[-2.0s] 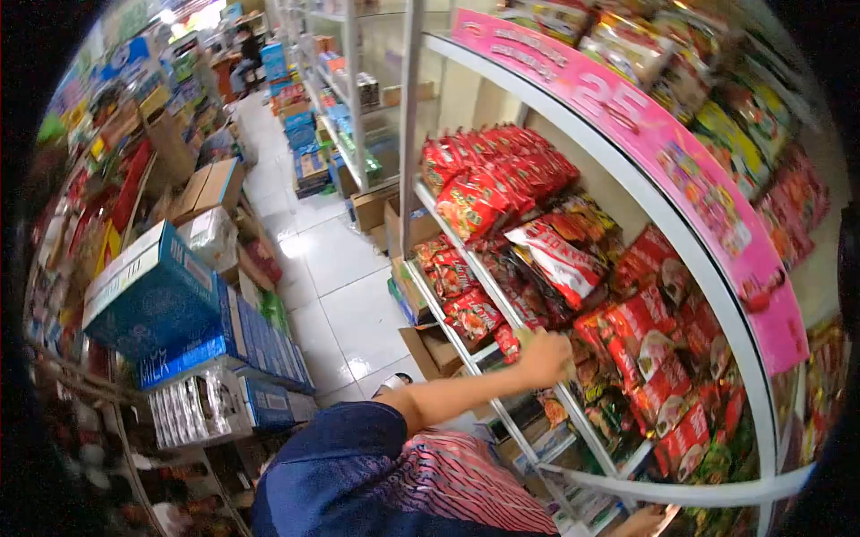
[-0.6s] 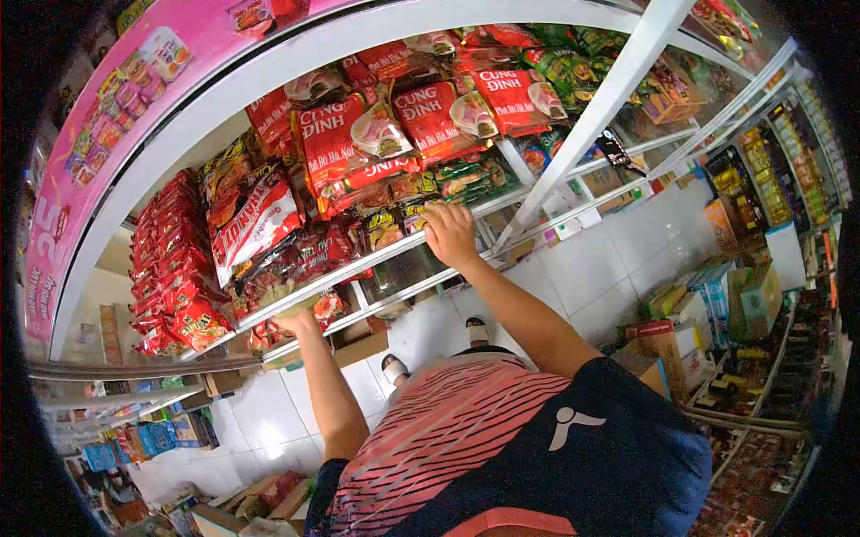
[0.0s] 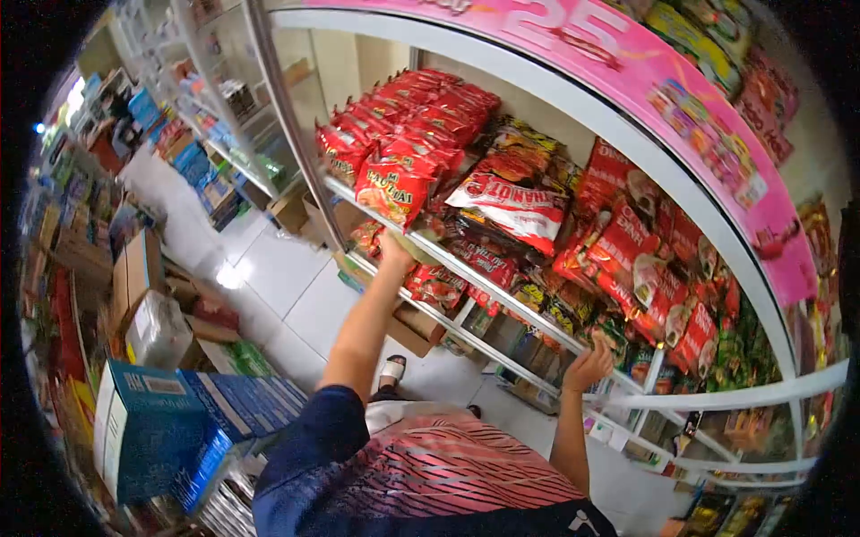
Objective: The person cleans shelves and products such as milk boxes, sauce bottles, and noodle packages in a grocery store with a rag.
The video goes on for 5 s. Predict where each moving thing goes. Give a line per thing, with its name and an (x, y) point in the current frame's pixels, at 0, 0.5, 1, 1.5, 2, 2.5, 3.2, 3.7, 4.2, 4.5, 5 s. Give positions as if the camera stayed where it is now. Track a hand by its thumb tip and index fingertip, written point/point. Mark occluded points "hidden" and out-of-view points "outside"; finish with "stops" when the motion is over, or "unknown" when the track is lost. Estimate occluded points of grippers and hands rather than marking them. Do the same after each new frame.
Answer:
olive-green cleaning rag: (410, 246) (522, 309) (493, 293) (502, 296) (571, 338) (592, 355) (624, 353) (574, 335) (603, 341) (632, 349) (631, 359)
left hand: (397, 224)/(414, 218) (497, 274)/(511, 283) (467, 264)/(479, 272) (460, 282)/(468, 281) (521, 303)/(512, 273) (513, 301)/(502, 267) unknown
right hand: (588, 346)/(597, 334) (588, 346)/(597, 335) (546, 356)/(543, 350) (527, 300)/(512, 284) (588, 336)/(580, 324) (612, 358)/(601, 341) (646, 361)/(642, 339) (592, 329)/(577, 312) (620, 341)/(614, 327) (643, 349)/(648, 331) (637, 366)/(634, 346)

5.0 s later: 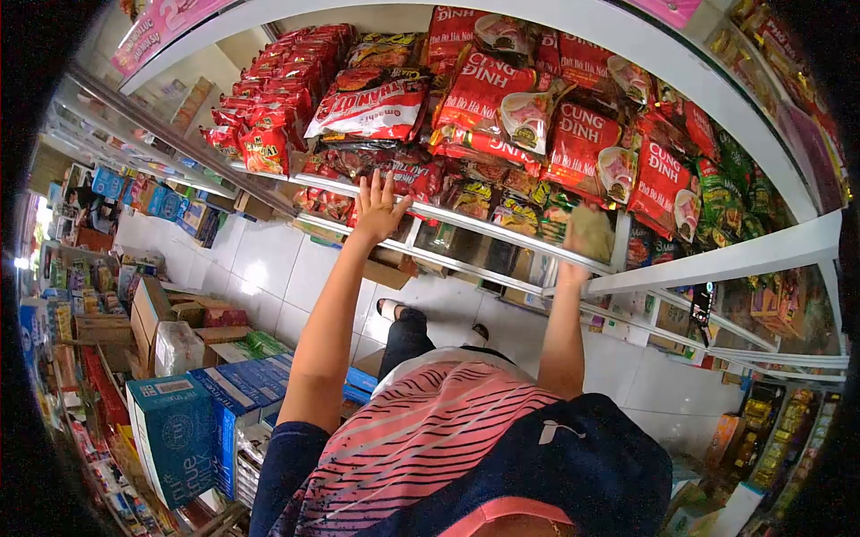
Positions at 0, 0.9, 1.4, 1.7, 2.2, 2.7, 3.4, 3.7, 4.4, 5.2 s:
olive-green cleaning rag: (590, 234) (546, 214) (471, 194) (478, 194) (368, 178) (354, 176) (521, 280) (425, 269) (257, 318) (181, 317)
right hand: (599, 240)/(590, 217) (558, 221)/(549, 200) (492, 188)/(471, 173) (493, 197)/(479, 177) (381, 180)/(363, 173) (369, 182)/(350, 179) (508, 297)/(505, 291) (424, 254)/(412, 263) (251, 315)/(253, 321) (182, 324)/(186, 324)

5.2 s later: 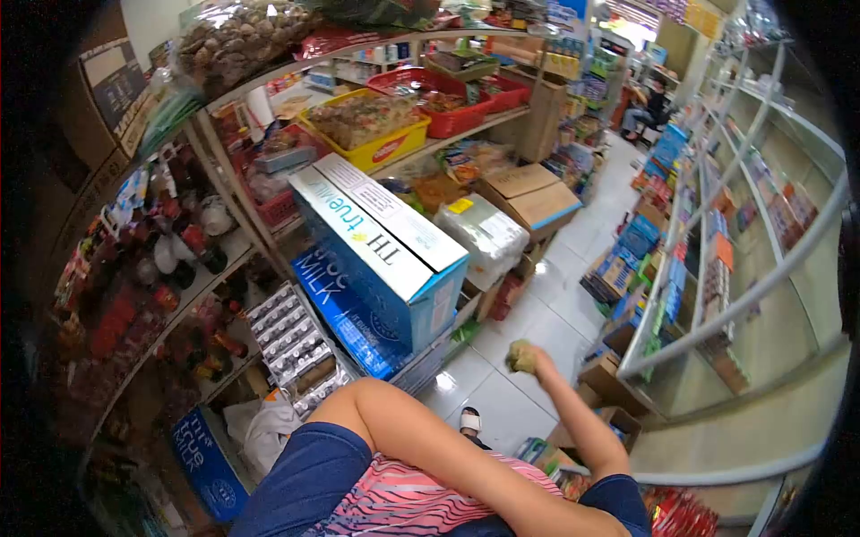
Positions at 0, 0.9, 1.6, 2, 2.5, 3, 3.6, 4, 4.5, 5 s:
olive-green cleaning rag: (521, 357) (364, 208) (323, 175) (322, 175) (343, 181) (379, 207) (425, 248) (445, 264) (411, 258) (313, 189)
left hand: outside (340, 202)/(321, 191) (330, 196)/(313, 184) (329, 197)/(311, 184) (328, 193)/(313, 184) (329, 190)/(313, 182) unknown
right hand: (513, 358)/(511, 358) (362, 211)/(367, 196) (312, 169)/(317, 157) (312, 168)/(319, 155) (336, 174)/(344, 164) (369, 199)/(378, 190) (406, 234)/(414, 221) (434, 250)/(443, 245) (412, 238)/(410, 236) (331, 213)/(335, 187)

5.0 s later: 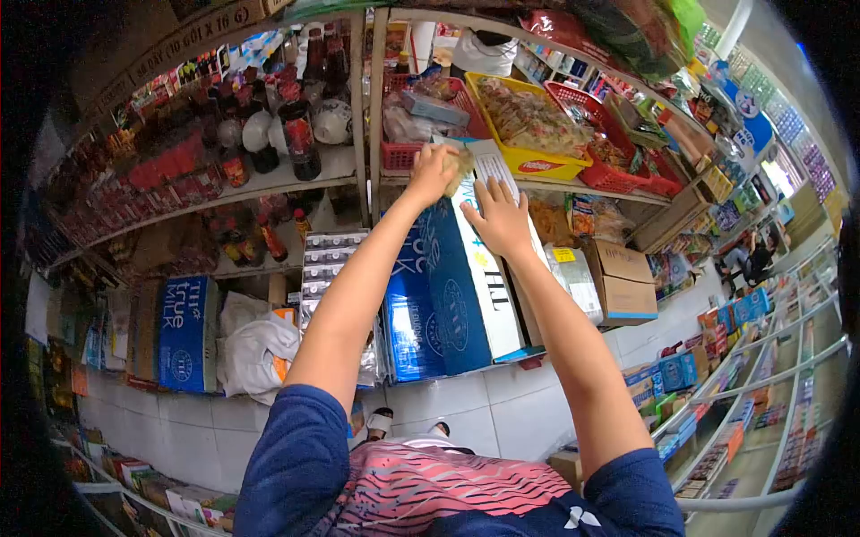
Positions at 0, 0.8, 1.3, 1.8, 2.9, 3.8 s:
olive-green cleaning rag: (457, 166) (429, 291) (445, 229) (449, 343) (426, 290) (406, 211)
left hand: (455, 167)/(452, 153) (431, 289)/(426, 275) (454, 239)/(437, 221) (458, 354)/(444, 341) (426, 292)/(425, 266) (403, 214)/(398, 201)

